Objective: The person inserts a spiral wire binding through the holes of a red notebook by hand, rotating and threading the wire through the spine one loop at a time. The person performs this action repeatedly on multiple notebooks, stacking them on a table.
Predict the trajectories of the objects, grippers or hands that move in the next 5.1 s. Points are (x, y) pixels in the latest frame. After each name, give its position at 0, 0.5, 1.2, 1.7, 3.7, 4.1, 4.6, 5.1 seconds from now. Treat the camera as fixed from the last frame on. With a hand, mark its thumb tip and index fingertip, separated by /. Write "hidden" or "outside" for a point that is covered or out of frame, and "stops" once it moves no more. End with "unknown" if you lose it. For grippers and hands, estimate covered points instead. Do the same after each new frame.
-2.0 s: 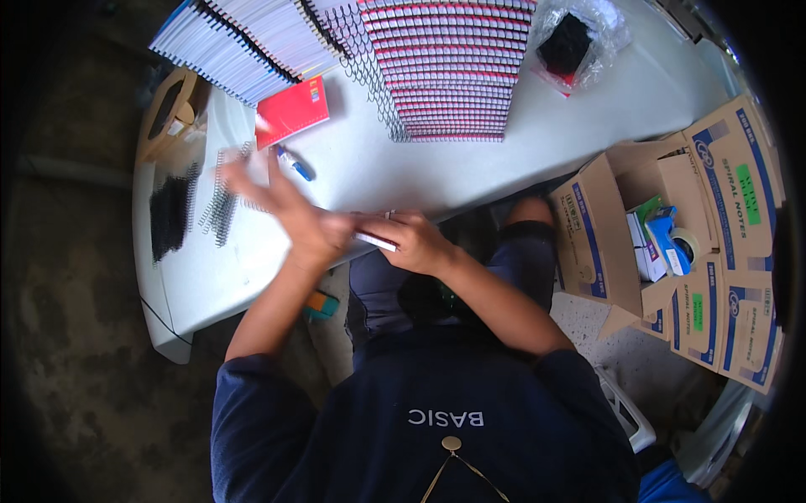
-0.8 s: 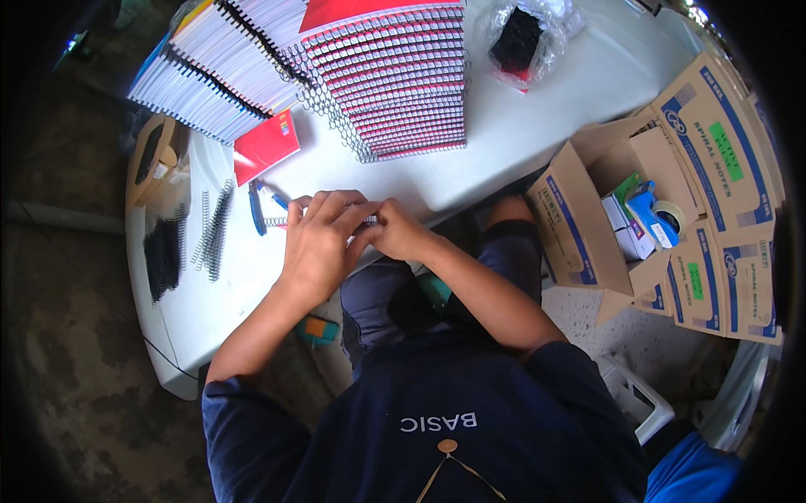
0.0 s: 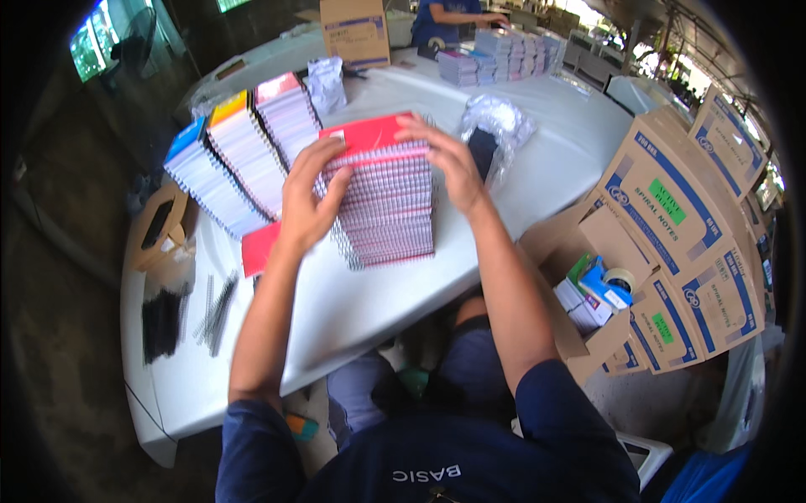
red notebook: (259, 249) (259, 249) (266, 249) (255, 245) (326, 297) stops
spiral binding wire: hidden hidden hidden hidden (219, 303) (269, 333) (260, 327) (252, 319)
left hand: (347, 169)/(337, 145) (317, 149)/(319, 167) (299, 262)/(282, 236) (237, 252)/(243, 246) (237, 288)/(239, 290) (273, 291)/(285, 317) (269, 285)/(277, 305) (280, 303)/(276, 291)
right hand: (431, 151)/(405, 132) (426, 139)/(423, 125) (279, 290)/(264, 281) (268, 301)/(260, 253) (337, 297)/(325, 284) (337, 299)/(324, 287) stops

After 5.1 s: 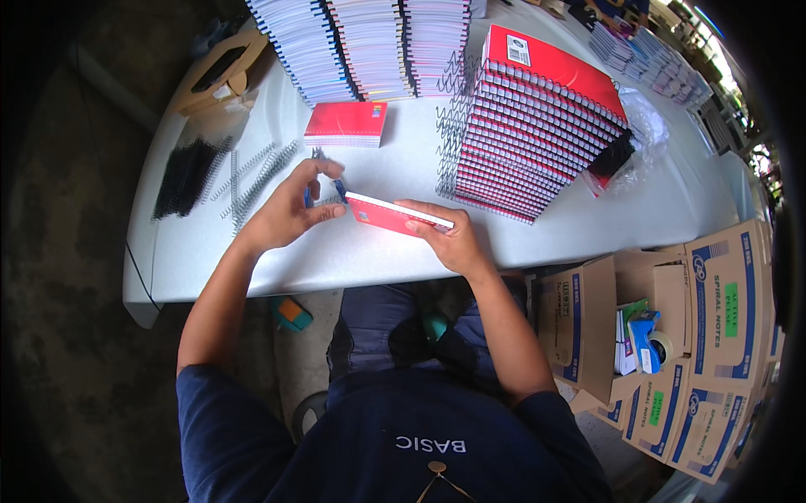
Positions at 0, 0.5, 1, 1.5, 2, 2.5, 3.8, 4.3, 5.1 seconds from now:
red notebook: (395, 215) (395, 224) (391, 257) (389, 275) (395, 277) (395, 251) (634, 89) (572, 63) (558, 61)
spiral binding wire: (297, 205) (288, 204) (305, 226) (335, 245) (349, 248) (379, 235) (679, 80) (578, 48) (564, 42)
left hand: (342, 198)/(341, 181) (364, 217)/(357, 167) (389, 335)/(370, 264) (389, 296)/(343, 218) (396, 298)/(361, 217) (417, 346)/(417, 275) (582, 175)/(506, 33) (544, 34)/(503, 6) (355, 137)/(361, 112)
right hand: (409, 225)/(398, 203) (407, 233)/(398, 212) (405, 263)/(395, 242) (399, 275)/(383, 253) (392, 276)/(379, 253) (398, 263)/(394, 231) (705, 195)/(696, 158) (634, 99)/(626, 90) (452, 219)/(460, 195)

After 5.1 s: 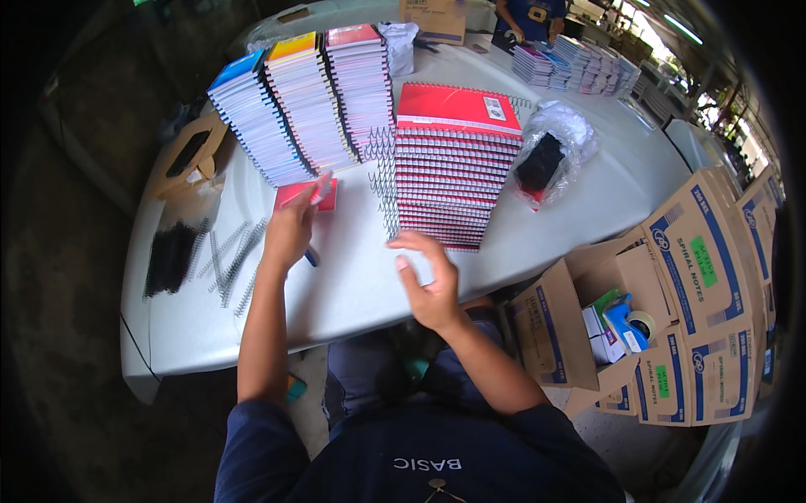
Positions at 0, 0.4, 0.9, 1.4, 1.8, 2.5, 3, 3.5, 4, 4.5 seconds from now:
red notebook: (306, 195) (332, 254) (395, 256) (374, 270) (374, 267) (372, 271) (374, 270) (374, 274) (363, 296) (354, 326)
spiral binding wire: hidden hidden hidden (258, 272) (294, 279) (286, 268) (278, 265) (279, 265) (300, 268) (297, 304)
left hand: (311, 208)/(314, 185) (289, 233)/(311, 235) (330, 241)/(336, 224) (278, 256)/(270, 240) (316, 263)/(313, 272) (317, 259)/(314, 252) (325, 260)/(330, 256) (327, 274)/(329, 255) (371, 362)/(348, 300) (355, 339)/(303, 274)
right hand: (399, 262)/(400, 241) (370, 276)/(345, 251) (411, 267)/(401, 256) (385, 278)/(375, 259) (387, 273)/(375, 255) (385, 281)/(374, 264) (387, 280)/(372, 263) (385, 282)/(374, 265) (379, 304)/(367, 286) (366, 324)/(346, 308)

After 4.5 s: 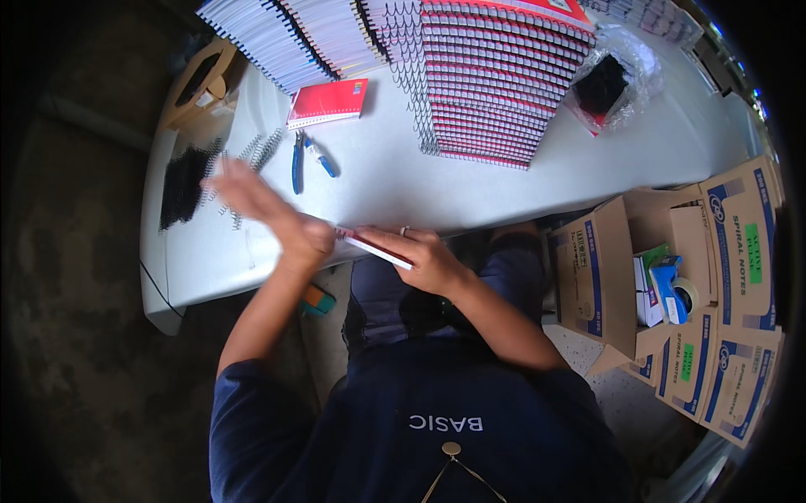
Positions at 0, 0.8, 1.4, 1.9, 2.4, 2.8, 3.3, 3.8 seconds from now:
red notebook: (375, 246) (380, 234) (324, 198) (380, 208) (395, 197) outside outside outside
spiral binding wire: (309, 223) (330, 208) (342, 193) (355, 198) (385, 168) outside (501, 5) (487, 3)
left hand: (376, 262)/(316, 188) (407, 282)/(364, 210) (404, 240)/(395, 192) (392, 212)/(395, 195) (408, 202)/(401, 170) (455, 10)/outside outside (335, 119)/(337, 101)
right hand: (389, 245)/(366, 226) (383, 239)/(361, 213) (376, 224)/(368, 206) (373, 212)/(370, 201) (407, 201)/(410, 157) (596, 18)/outside (586, 7)/(573, 0) (559, 136)/(571, 99)

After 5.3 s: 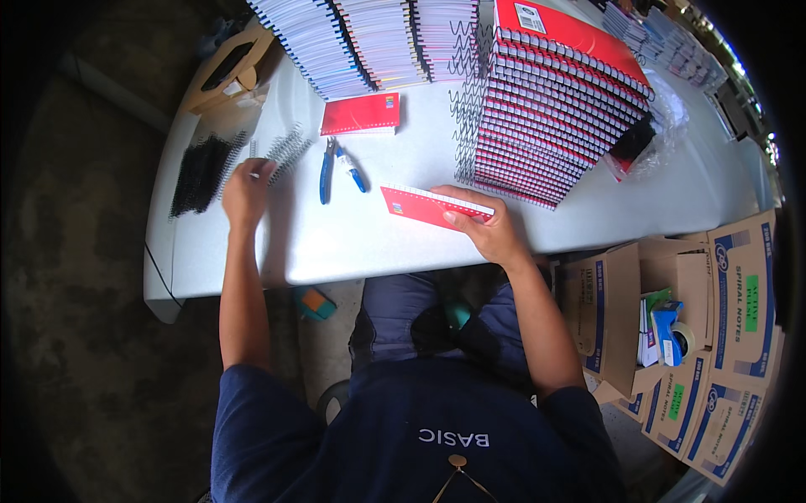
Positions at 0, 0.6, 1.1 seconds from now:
spiral binding wire: (252, 174) (330, 214) (328, 218)
left hand: (270, 166)/(262, 164) (364, 183)/(362, 210) (371, 165)/(362, 202)

